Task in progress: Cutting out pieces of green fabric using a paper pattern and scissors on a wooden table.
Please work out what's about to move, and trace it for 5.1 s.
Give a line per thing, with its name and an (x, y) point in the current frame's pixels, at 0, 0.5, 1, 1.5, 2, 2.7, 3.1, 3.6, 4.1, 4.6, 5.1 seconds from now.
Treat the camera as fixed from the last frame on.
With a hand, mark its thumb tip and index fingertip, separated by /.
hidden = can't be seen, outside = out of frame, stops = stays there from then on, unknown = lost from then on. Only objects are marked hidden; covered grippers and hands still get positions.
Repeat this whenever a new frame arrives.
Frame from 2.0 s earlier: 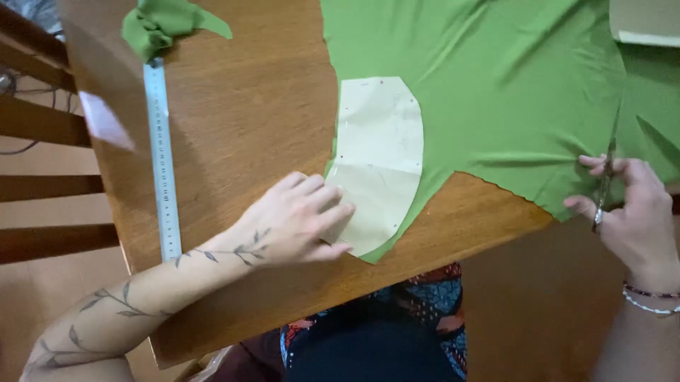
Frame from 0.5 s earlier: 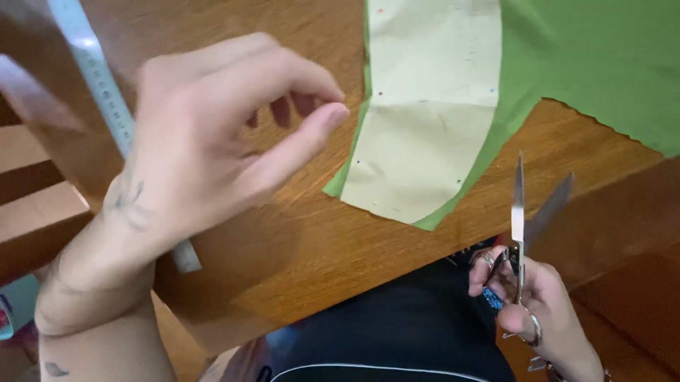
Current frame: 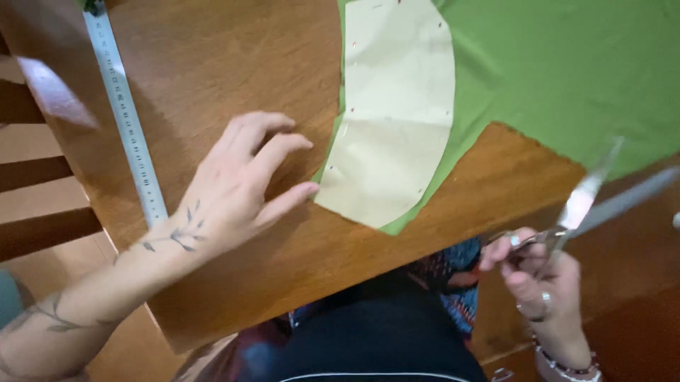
metal scissors: (558, 233) (622, 46) (583, 180) (551, 211) (568, 229) (489, 264) (462, 268) (285, 275) (259, 277) (287, 240) (289, 246)
large green fabric: (552, 69) (552, 69) (552, 69) (552, 69) (552, 69) (552, 69) outside (551, 53) (505, 85) (465, 87) (454, 98)
left hand: (316, 186)/(301, 144) (322, 173)/(322, 132) (315, 123)/(300, 107) (428, 241)/(437, 234) (382, 251)/(384, 249) (305, 182)/(296, 166) (298, 182)/(293, 163) (288, 189)/(278, 183) (287, 172)/(287, 153) (287, 171)/(280, 157) (284, 172)/(280, 157)
right hand: (511, 277)/(499, 255) (568, 113)/(548, 94) (555, 240)/(567, 226) (543, 260)/(557, 259) (536, 268)/(541, 262) (458, 314)/(462, 305) (426, 318)/(438, 299) (227, 313)/(248, 313) (196, 304)/(218, 314) (233, 263)/(252, 284) (239, 272)/(259, 293)

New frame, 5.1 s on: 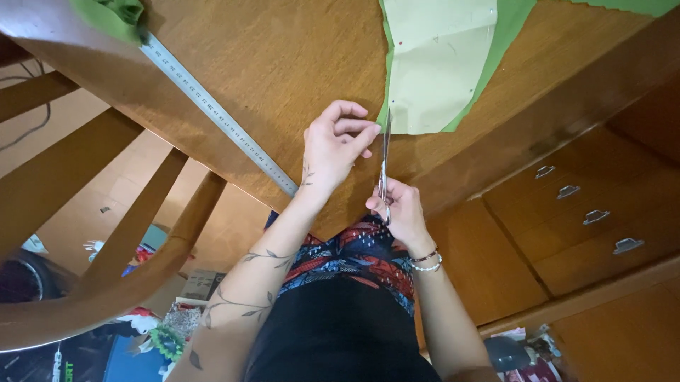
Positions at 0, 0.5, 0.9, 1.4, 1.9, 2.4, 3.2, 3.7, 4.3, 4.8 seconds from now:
metal scissors: (384, 170) (384, 171) (384, 172) (386, 173) (388, 157) (392, 141) (394, 121) (394, 115) (398, 119) (410, 102)
large green fabric: (512, 16) (506, 31) (503, 39) (502, 44) (503, 40) (507, 33) (515, 19) (514, 20) (517, 21) outside
short green fabric strip: hidden hidden hidden hidden hidden (382, 115) (383, 107) (383, 104) (381, 87) (366, 91)
left hand: (374, 130)/(363, 117) (375, 128)/(366, 113) (374, 131)/(365, 114) (374, 130)/(365, 114) (374, 132)/(366, 117) (370, 133)/(363, 117) (370, 135)/(363, 119) (369, 133)/(362, 117) (366, 130)/(359, 117) (350, 124)/(339, 114)
right hand: (362, 200)/(374, 205) (359, 202)/(371, 211) (359, 202)/(373, 213) (365, 209)/(376, 216) (362, 184)/(377, 203) (367, 171)/(382, 196) (370, 155)/(383, 181) (367, 151)/(382, 177) (380, 151)/(387, 180) (408, 139)/(415, 164)

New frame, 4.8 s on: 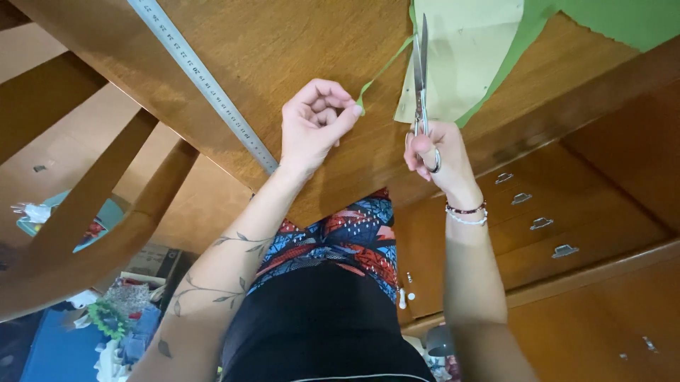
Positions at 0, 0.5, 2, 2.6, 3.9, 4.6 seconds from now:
metal scissors: (421, 95) (429, 90) (428, 96) (431, 93) (440, 58) (433, 44)
large green fabric: (595, 15) (604, 1) outside outside outside outside
short green fabric strip: (378, 76) (352, 91) hidden hidden hidden hidden
long green fabric strip: hidden hidden (416, 39) (413, 34) (413, 16) (410, 9)
left hand: (357, 109)/(346, 97) (354, 110)/(344, 99) (399, 57)/(400, 61) (403, 57)/(399, 63) (399, 61)/(396, 64) (399, 67)/(394, 69)
right hand: (416, 134)/(413, 160) (427, 130)/(428, 155) (419, 134)/(437, 162) (436, 150)/(442, 162) (442, 105)/(443, 137) (429, 94)/(434, 125)

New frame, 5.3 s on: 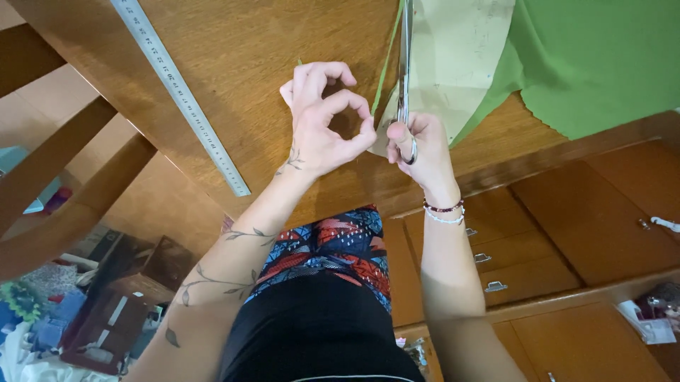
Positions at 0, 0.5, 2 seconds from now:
metal scissors: (404, 83) (407, 62) (406, 221)
large green fabric: (595, 62) (595, 59) (508, 136)
long green fabric strip: (387, 62) (390, 59) outside
left hand: (368, 120)/(363, 121) (367, 124)/(363, 123) (460, 191)/(458, 189)
right hand: (392, 125)/(399, 150) (393, 99)/(397, 138) (372, 230)/(383, 256)

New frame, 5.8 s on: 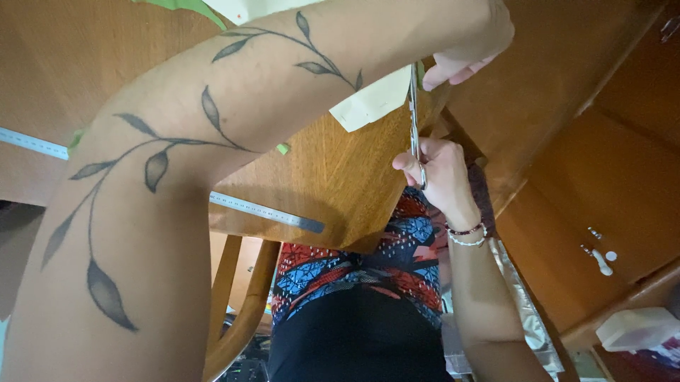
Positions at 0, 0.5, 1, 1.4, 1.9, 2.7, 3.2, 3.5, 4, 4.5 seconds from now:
large green fabric: (421, 74) (403, 32) outside outside outside outside outside outside outside outside

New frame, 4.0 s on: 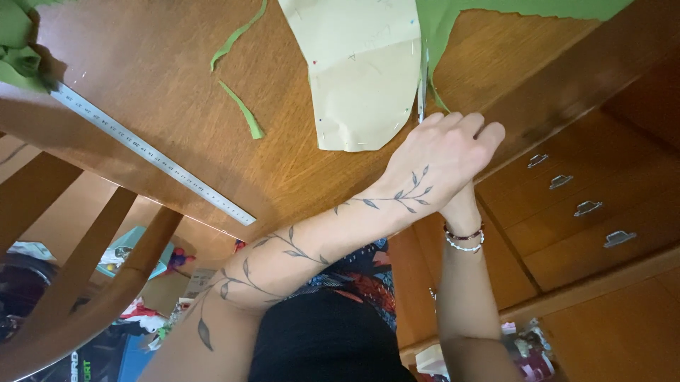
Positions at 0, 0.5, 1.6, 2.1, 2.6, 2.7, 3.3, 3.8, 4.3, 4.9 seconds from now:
metal scissors: hidden hidden hidden hidden (421, 76) (420, 73) (420, 73) (421, 74) (421, 52) (416, 32)
large green fabric: (441, 16) (440, 18) outside outside outside outside outside (488, 1) outside outside
left hand: (469, 144)/(481, 144) (470, 146)/(481, 148) (489, 156)/(502, 154) (494, 156)/(504, 154) (490, 161)/(513, 161) (495, 160)/(514, 164) (487, 169)/(523, 168) (490, 168)/(523, 170) (508, 181)/(531, 188) (508, 178)/(539, 184)

